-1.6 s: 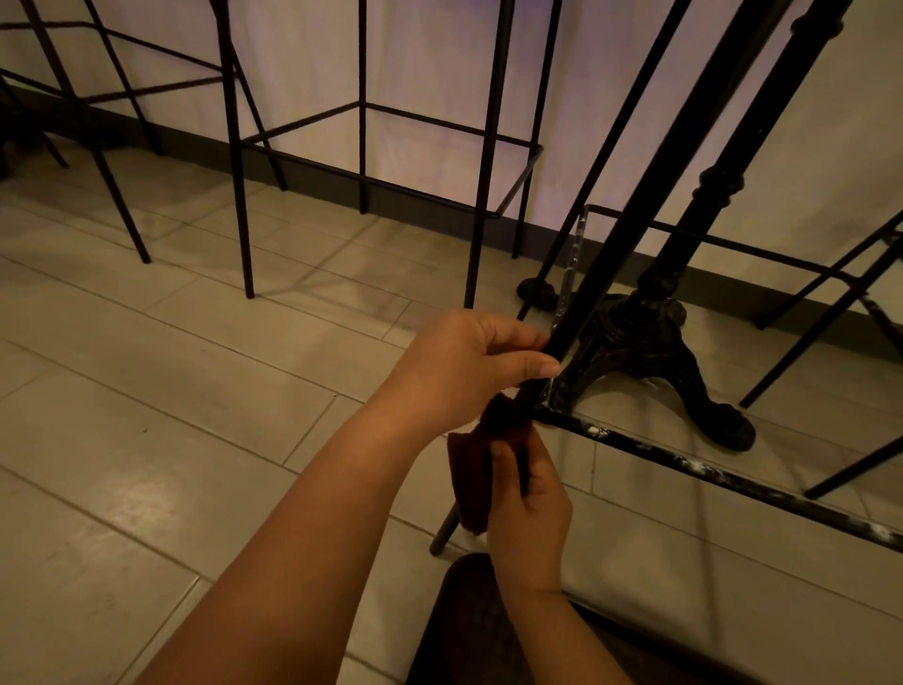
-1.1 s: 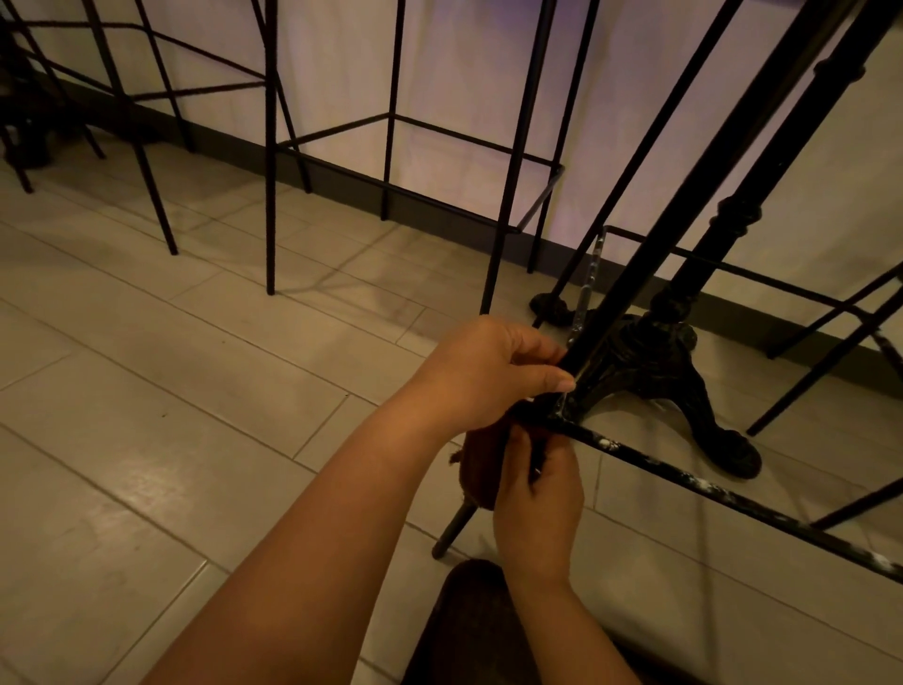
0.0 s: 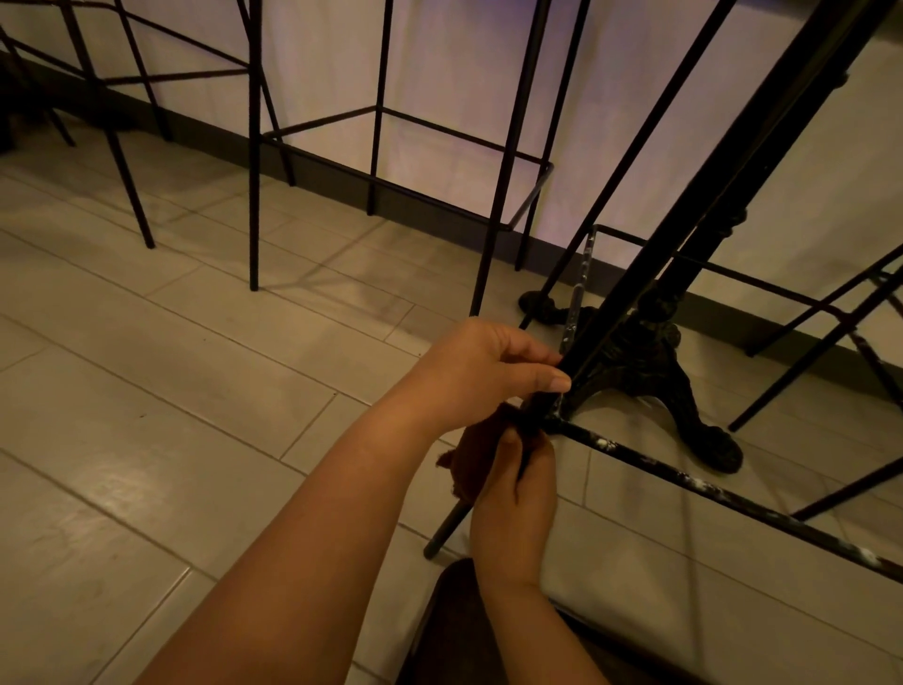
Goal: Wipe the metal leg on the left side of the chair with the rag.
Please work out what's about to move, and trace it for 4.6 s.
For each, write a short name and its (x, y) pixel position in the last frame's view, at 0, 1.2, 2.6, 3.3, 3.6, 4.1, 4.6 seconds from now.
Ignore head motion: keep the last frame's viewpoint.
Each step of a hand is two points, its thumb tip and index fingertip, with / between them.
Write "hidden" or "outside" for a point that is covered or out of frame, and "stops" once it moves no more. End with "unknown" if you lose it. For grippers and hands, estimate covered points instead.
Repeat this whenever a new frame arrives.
dark red-brown rag: (476, 455) (459, 498) (429, 545) (423, 542) (422, 537) (424, 533) (432, 526)
left hand: (566, 381)/(570, 363) (559, 388)/(568, 366) (535, 396)/(549, 375) stops
right hand: (511, 429)/(502, 410) (473, 475)/(474, 463) (433, 530)/(448, 535) (430, 523)/(442, 545) (429, 526)/(439, 540) (433, 521)/(439, 537) (438, 515)/(448, 524)

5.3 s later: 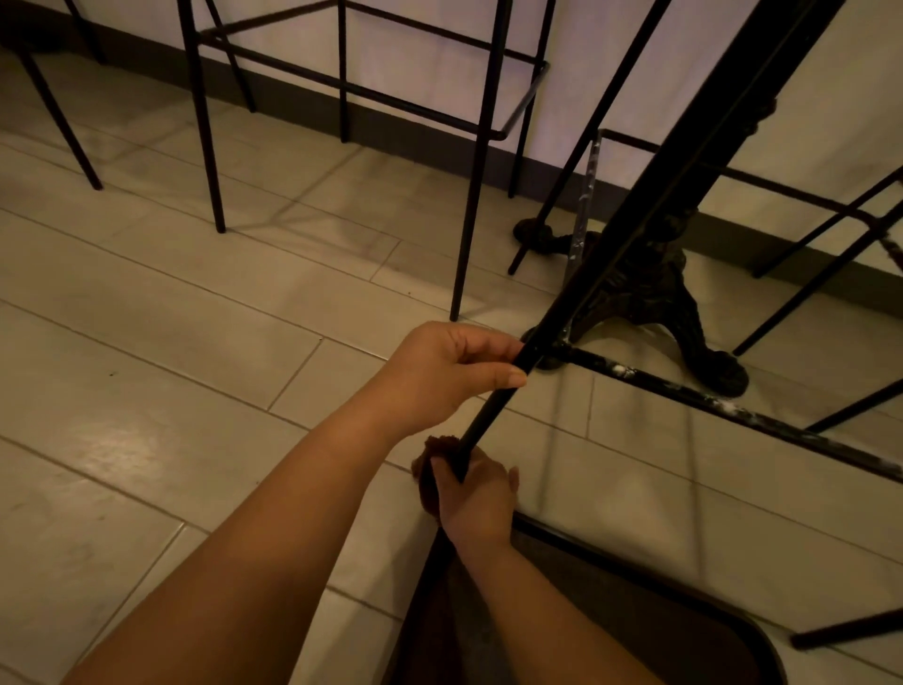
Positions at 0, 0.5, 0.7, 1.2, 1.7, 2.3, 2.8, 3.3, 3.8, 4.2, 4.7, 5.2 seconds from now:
dark red-brown rag: (433, 469) (453, 436) (464, 423) (506, 415) (535, 430) (671, 385) (612, 380) (617, 374) (606, 362) (604, 342) (606, 330) (597, 305)
left hand: (522, 376)/(537, 350) (530, 376)/(542, 359) (529, 375)/(540, 364) (529, 361)/(551, 339) (490, 323)/(566, 328) (537, 345)/(568, 327) (552, 340)/(567, 328) (546, 342)/(558, 329) (528, 285)/(542, 298) (574, 280)/(568, 304) (576, 302)/(566, 316) (573, 307)/(562, 315)
right hand: (439, 445)/(444, 447) (459, 414)/(448, 403) (481, 395)/(466, 388) (535, 387)/(524, 367) (560, 388)/(562, 371) (672, 320)/(705, 297) (586, 326)/(549, 323) (556, 302)/(566, 309) (564, 298)/(552, 294) (567, 276)/(575, 268) (575, 258)/(587, 249) (574, 247)/(576, 252)

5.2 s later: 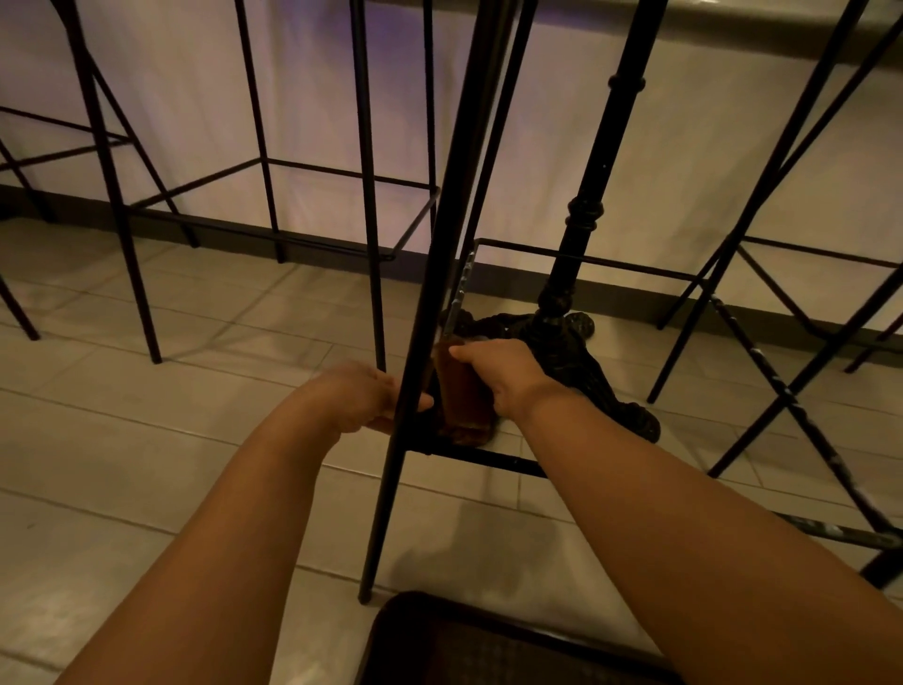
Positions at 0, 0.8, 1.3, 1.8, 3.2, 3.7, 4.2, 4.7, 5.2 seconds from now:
dark red-brown rag: (461, 395) (458, 400) (451, 388) (454, 382) (452, 355) (446, 340) (447, 328) (465, 332) (452, 335)
left hand: (429, 404)/(421, 412) (432, 397)/(426, 407) (437, 384)/(425, 397) (439, 389)/(427, 391) (448, 371)/(436, 365) (450, 369)/(439, 365) (449, 366)/(439, 362) (461, 325)/(444, 319) (437, 282)/(440, 300)
right hand: (441, 348)/(449, 350) (427, 349)/(447, 357) (438, 334)/(444, 349) (441, 311)/(456, 330) (443, 319)/(443, 332) (447, 301)/(448, 317) (452, 297)/(445, 307) (457, 287)/(453, 300) (463, 302)/(453, 308)

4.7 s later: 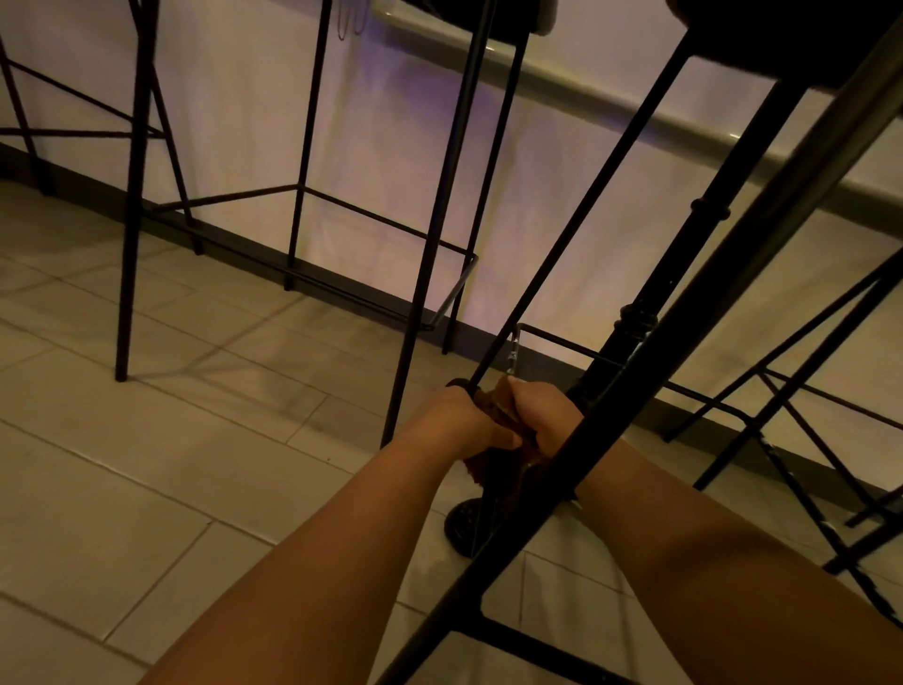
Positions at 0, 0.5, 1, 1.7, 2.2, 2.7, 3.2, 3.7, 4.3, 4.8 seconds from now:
dark red-brown rag: (508, 438) (494, 440) (498, 453) (497, 425) (493, 419) (506, 405) (491, 394) (492, 387) (493, 382) (493, 377)
left hand: (513, 435)/(490, 420) (495, 379)/(490, 397) (520, 406)/(496, 413) (511, 383)/(489, 392) (471, 309)/(484, 357) (514, 409)/(500, 390) (517, 436)/(489, 395) (527, 440)/(491, 387) (526, 430)/(507, 404) (525, 428)/(500, 391)
right hand: (503, 379)/(495, 393) (509, 400)/(497, 404) (520, 409)/(509, 408) (560, 425)/(548, 404) (527, 382)/(515, 386) (523, 400)/(522, 403) (500, 374)/(500, 369) (493, 380)/(500, 370) (504, 362)/(494, 363) (499, 361)/(492, 358)

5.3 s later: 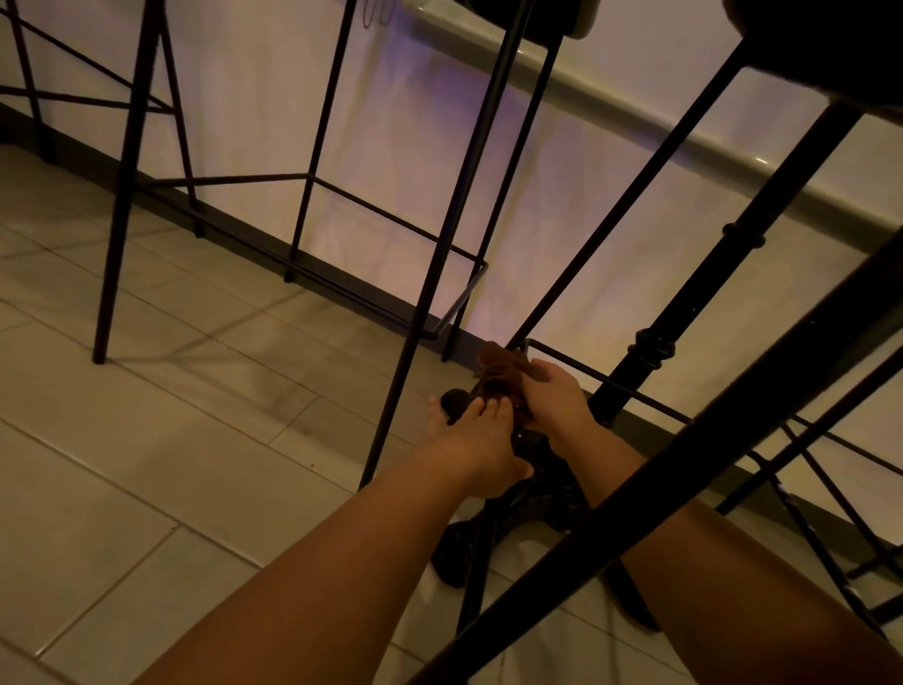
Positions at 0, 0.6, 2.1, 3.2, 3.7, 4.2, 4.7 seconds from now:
dark red-brown rag: (504, 380) (505, 378) (514, 361) (517, 366) (515, 369) (512, 389) (511, 406)
left hand: (527, 457)/(511, 391) (530, 458)/(505, 389) (504, 447)/(508, 383) (503, 447)/(509, 382) (509, 466)/(510, 386) (506, 462)/(479, 383) (525, 447)/(493, 437)
right hand: (515, 370)/(507, 367) (515, 369)/(511, 363) (518, 359)/(521, 369) (515, 350)/(519, 359) (522, 352)/(524, 362) (516, 381)/(515, 384) (514, 397)/(513, 401)

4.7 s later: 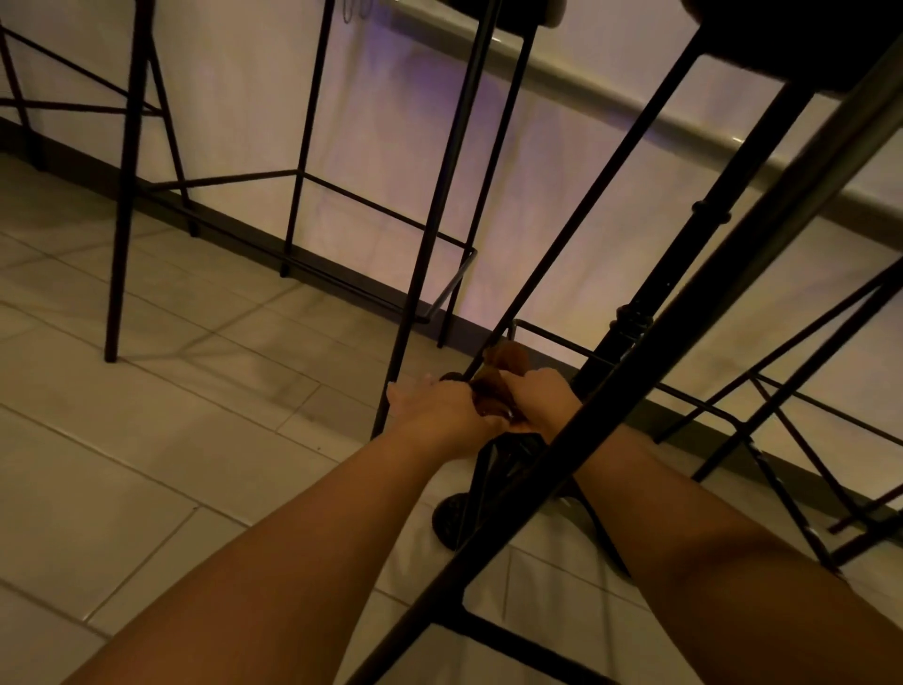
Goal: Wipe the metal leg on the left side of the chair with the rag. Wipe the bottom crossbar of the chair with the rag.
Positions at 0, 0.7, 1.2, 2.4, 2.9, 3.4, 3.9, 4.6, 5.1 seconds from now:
dark red-brown rag: (498, 380) (510, 353) (505, 342) (533, 352) (553, 383) (715, 448) outside (511, 683) (541, 682)
left hand: (510, 415)/(482, 408) (500, 424)/(498, 358) (500, 414)/(498, 355) (503, 413)/(494, 358) (509, 387)/(510, 404) (606, 203)/(618, 192) (713, 454)/(735, 398) (530, 680)/(553, 607) outside/(458, 663)
right hand: (500, 372)/(499, 375) (496, 340)/(501, 354) (493, 329)/(504, 344) (536, 338)/(534, 351) (568, 357)/(562, 357) (759, 380)/(782, 378) (715, 645)/(686, 578) (510, 611)/(506, 618) (543, 654)/(525, 614)

